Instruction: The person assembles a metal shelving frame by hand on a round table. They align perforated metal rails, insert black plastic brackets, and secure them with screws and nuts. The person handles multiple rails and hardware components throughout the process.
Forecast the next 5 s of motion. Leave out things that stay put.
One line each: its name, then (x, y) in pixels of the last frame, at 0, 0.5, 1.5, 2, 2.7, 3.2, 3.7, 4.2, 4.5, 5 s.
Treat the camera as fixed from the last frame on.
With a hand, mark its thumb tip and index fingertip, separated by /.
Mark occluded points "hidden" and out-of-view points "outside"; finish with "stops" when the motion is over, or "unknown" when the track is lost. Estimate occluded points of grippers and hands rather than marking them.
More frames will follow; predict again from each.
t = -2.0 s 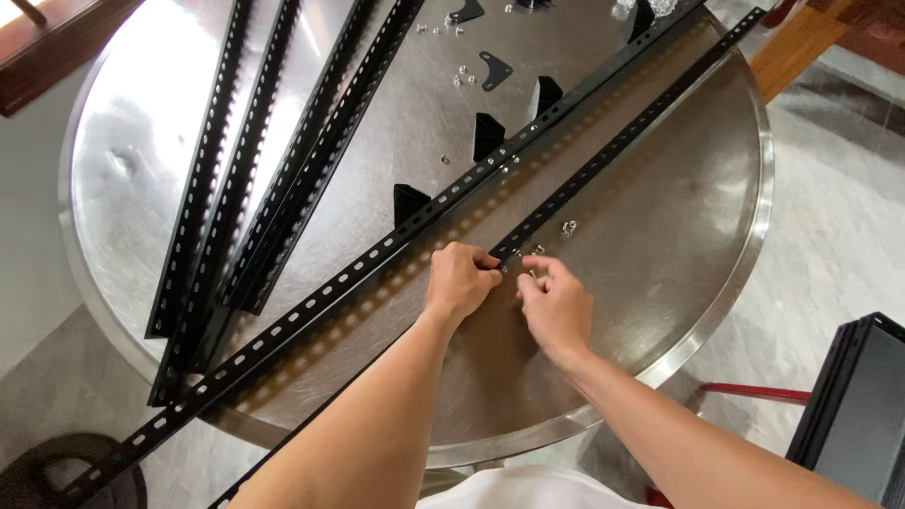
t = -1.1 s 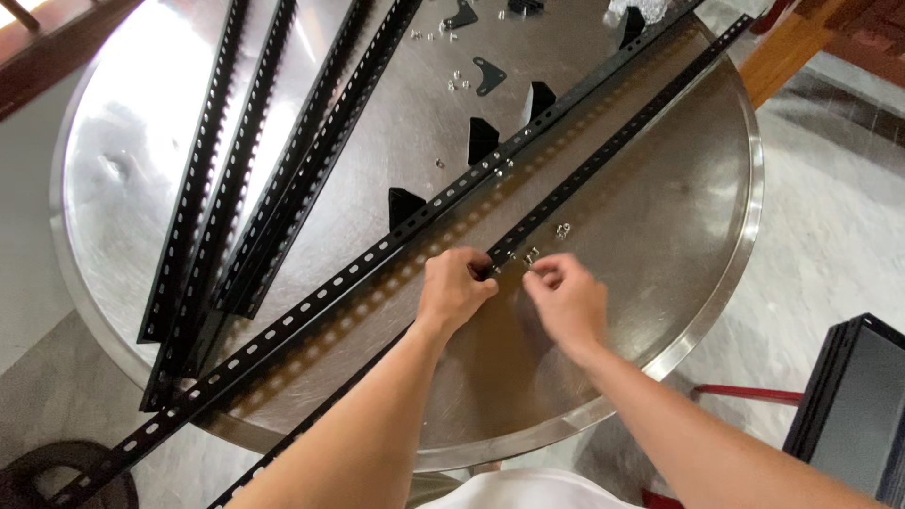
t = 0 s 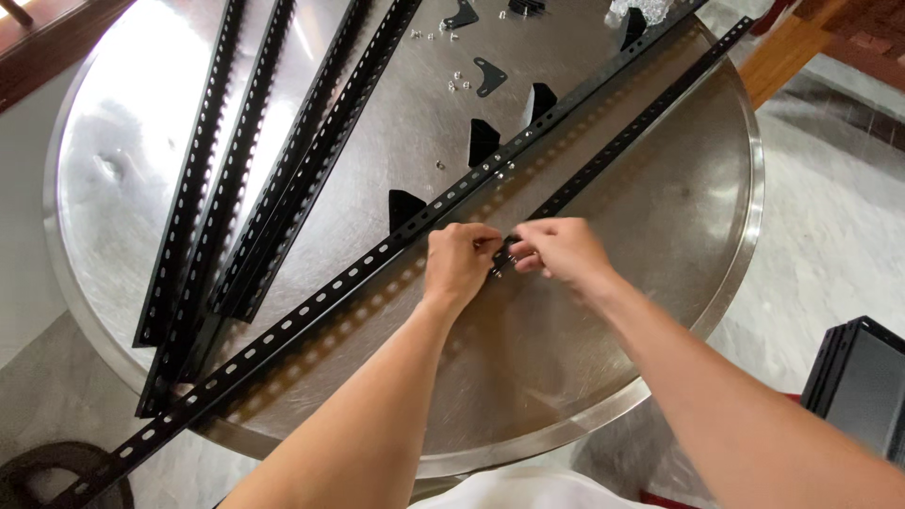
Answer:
long black perforated rail: (499, 254) (495, 256) (500, 266) (498, 278) (488, 275) (483, 270) (483, 268) (499, 271) (504, 270) (508, 260)
small silver nut: hidden hidden hidden hidden (564, 238) (563, 234) (541, 251) (521, 271) (524, 274) (530, 266)
left hand: (487, 243)/(497, 229) (481, 249)/(490, 245) (481, 257)/(494, 247) (484, 266)/(490, 271) (496, 286)/(492, 283) (495, 281)/(490, 281) (493, 275)/(490, 279) (512, 280)/(507, 281) (515, 275)/(512, 280) (519, 259)/(518, 268)
right hand: (525, 228)/(516, 237) (508, 241)/(505, 262) (507, 244)/(506, 262) (510, 246)/(509, 268) (526, 256)/(514, 267) (559, 243)/(571, 233) (546, 253)/(547, 247) (523, 280)/(524, 272) (532, 278)/(531, 267) (535, 269)/(540, 270)

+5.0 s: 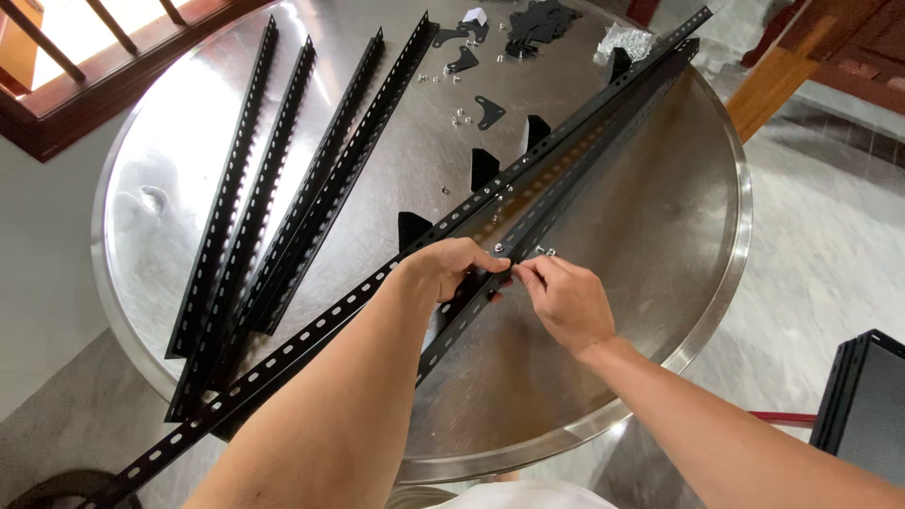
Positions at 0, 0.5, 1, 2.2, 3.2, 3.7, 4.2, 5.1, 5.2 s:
long black perforated rail: (498, 264) (499, 266) (492, 266) (493, 267) (476, 299) (493, 300) (480, 311) (475, 325) (474, 326)
left hand: (508, 263)/(508, 272) (509, 261)/(510, 274) (498, 265)/(498, 274) (498, 262)/(500, 273) (485, 304)/(474, 313) (485, 321)/(484, 310) (490, 325)/(459, 290) (454, 325)/(457, 324) (454, 318)/(458, 317)
right hand: (519, 268)/(526, 270) (519, 265)/(526, 286) (520, 265)/(529, 279) (516, 281)/(519, 275) (496, 306)/(493, 321) (530, 234)/(540, 221) (518, 238)/(521, 234) (472, 321)/(473, 305) (476, 318)/(470, 299)

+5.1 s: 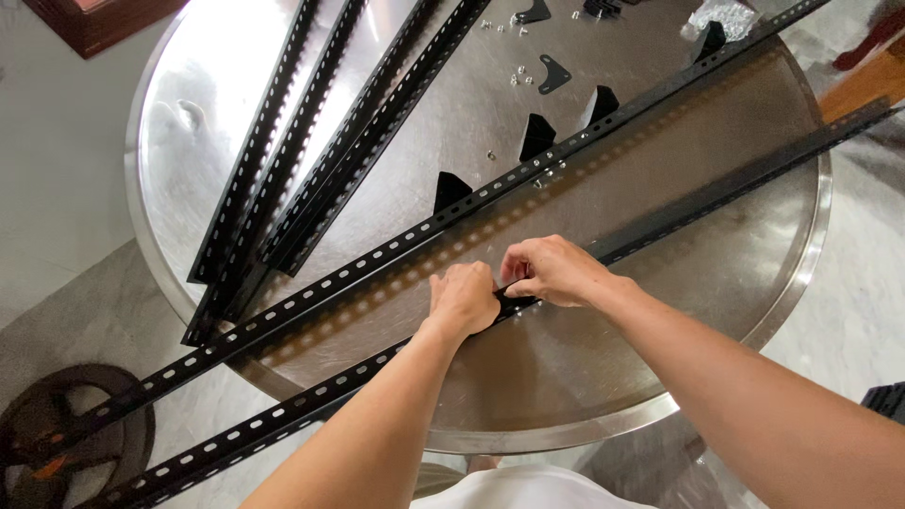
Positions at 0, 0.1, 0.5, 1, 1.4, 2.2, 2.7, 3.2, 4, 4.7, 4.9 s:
long black perforated rail: (509, 298) (509, 299) (520, 285) (512, 281) (546, 259) (572, 268) (574, 271) (577, 271) stops
small silver nut: hidden hidden hidden (596, 256) (610, 244) (591, 280) (593, 284) (595, 284) (595, 286) (598, 290) (604, 293)
left hand: (487, 295)/(490, 294) (488, 287)/(492, 287) (511, 316)/(512, 283) (513, 296)/(503, 286) (538, 264)/(536, 277) (567, 269)/(566, 283) (572, 273)/(573, 289) (572, 273)/(574, 286) (572, 274)/(573, 290) stops
right hand: (509, 294)/(511, 278) (513, 292)/(510, 271) (538, 258)/(543, 232) (585, 273)/(596, 259) (599, 246)/(620, 232) (605, 289)/(598, 285) (597, 291)/(598, 282) (603, 288)/(602, 276) (609, 295)/(597, 314) (618, 295)/(604, 309) (616, 307)/(614, 290)

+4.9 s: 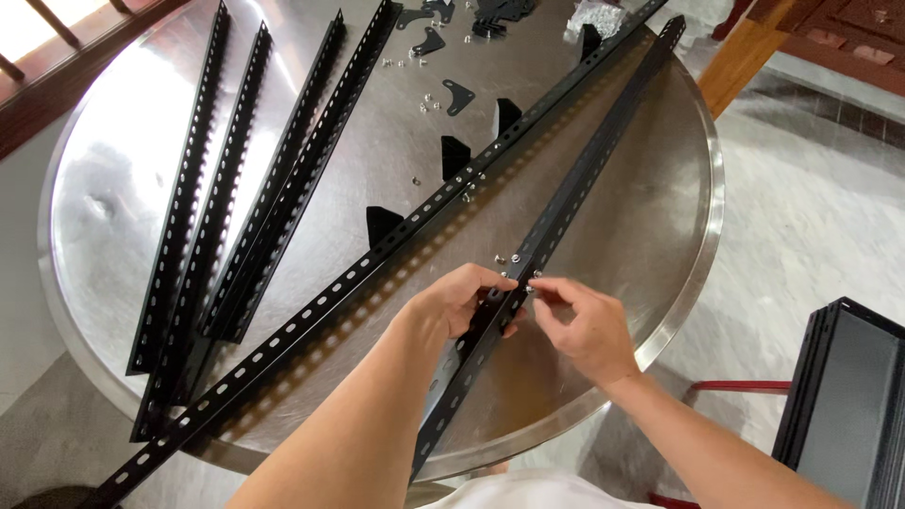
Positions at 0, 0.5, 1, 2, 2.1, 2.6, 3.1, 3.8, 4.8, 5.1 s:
left hand: (509, 282)/(514, 296) (509, 279)/(514, 292) (510, 280)/(518, 294) (517, 284)/(525, 274) (518, 288)/(524, 274) (516, 288)/(521, 273) (516, 294)/(513, 265) (513, 305)/(513, 279) (514, 302)/(503, 289) (509, 305)/(501, 291)
right hand: (540, 299)/(537, 284) (535, 301)/(538, 291) (529, 288)/(538, 288) (538, 276)/(548, 277) (540, 281)/(546, 281) (537, 284)/(548, 285) (538, 274)/(549, 287) (520, 270)/(527, 272) (511, 286)/(506, 275) (508, 289)/(514, 272)

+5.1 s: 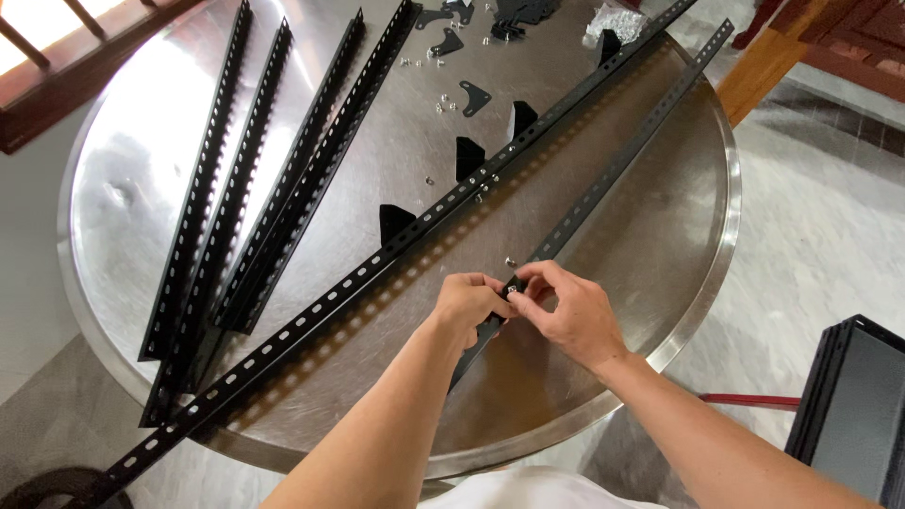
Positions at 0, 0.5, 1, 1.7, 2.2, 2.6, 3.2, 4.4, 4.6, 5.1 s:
long black perforated rail: (512, 290) (517, 289) (510, 299) (492, 299) (492, 299) (492, 299) (492, 299) (492, 299) (492, 299) (498, 291)
long black perforated rail: (481, 177) (481, 177) (481, 177) (474, 192) (467, 189) (467, 188) (469, 191) (473, 198) (473, 201) (486, 204)
left hand: (514, 311)/(507, 296) (503, 317)/(511, 300) (479, 304)/(461, 287) (424, 265)/(425, 248) (464, 215)/(472, 198) (463, 213)/(467, 202) (463, 209)/(468, 201) (463, 211)/(479, 198) (466, 213)/(478, 196) (432, 376)/(413, 344)
right hand: (514, 295)/(521, 278) (542, 273)/(549, 282) (544, 264)/(551, 292) (489, 198)/(488, 206) (478, 200)/(481, 203) (476, 206)/(472, 211) (479, 201)/(474, 216) (485, 197)/(484, 203) (485, 198)/(482, 205) (577, 228)/(591, 232)

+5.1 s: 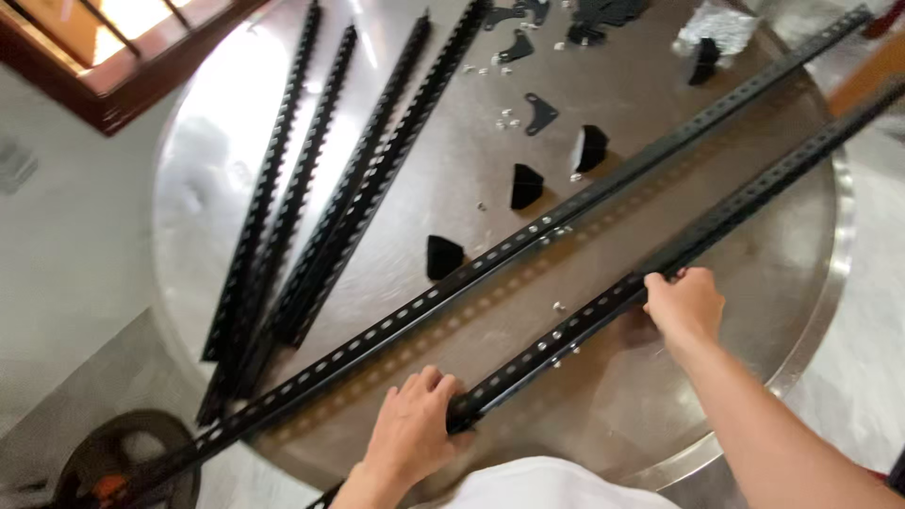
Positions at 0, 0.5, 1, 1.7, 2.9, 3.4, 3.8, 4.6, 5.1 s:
long black perforated rail: (554, 344) (560, 272) (554, 243) (525, 221) (516, 201) stops
long black perforated rail: (550, 225) (550, 225) (483, 204) (457, 191) stops
short black perforated rail: (341, 197) (341, 197) (341, 197) (341, 175) (483, 244) (425, 392) (375, 436) (348, 458) (305, 484)
short black perforated rail: (386, 168) (386, 168) (386, 168) (386, 168) (562, 237) (727, 212) (734, 175) (705, 180) (686, 215)
left hand: (475, 437)/(457, 395) (468, 364)/(453, 329) (408, 280)/(397, 261) (352, 238)/(327, 233) (480, 272)/(458, 273) (402, 433)/(397, 387) (331, 483)/(335, 433) (476, 404)/(464, 348) (458, 406)/(474, 357)
right hand: (654, 278)/(670, 283) (650, 204)/(636, 223) (524, 268)/(544, 268) (491, 245)/(515, 251) (548, 222)/(545, 250) (718, 231)/(718, 236) (725, 192)/(722, 188) (703, 194)/(718, 191) (682, 221)/(746, 206)

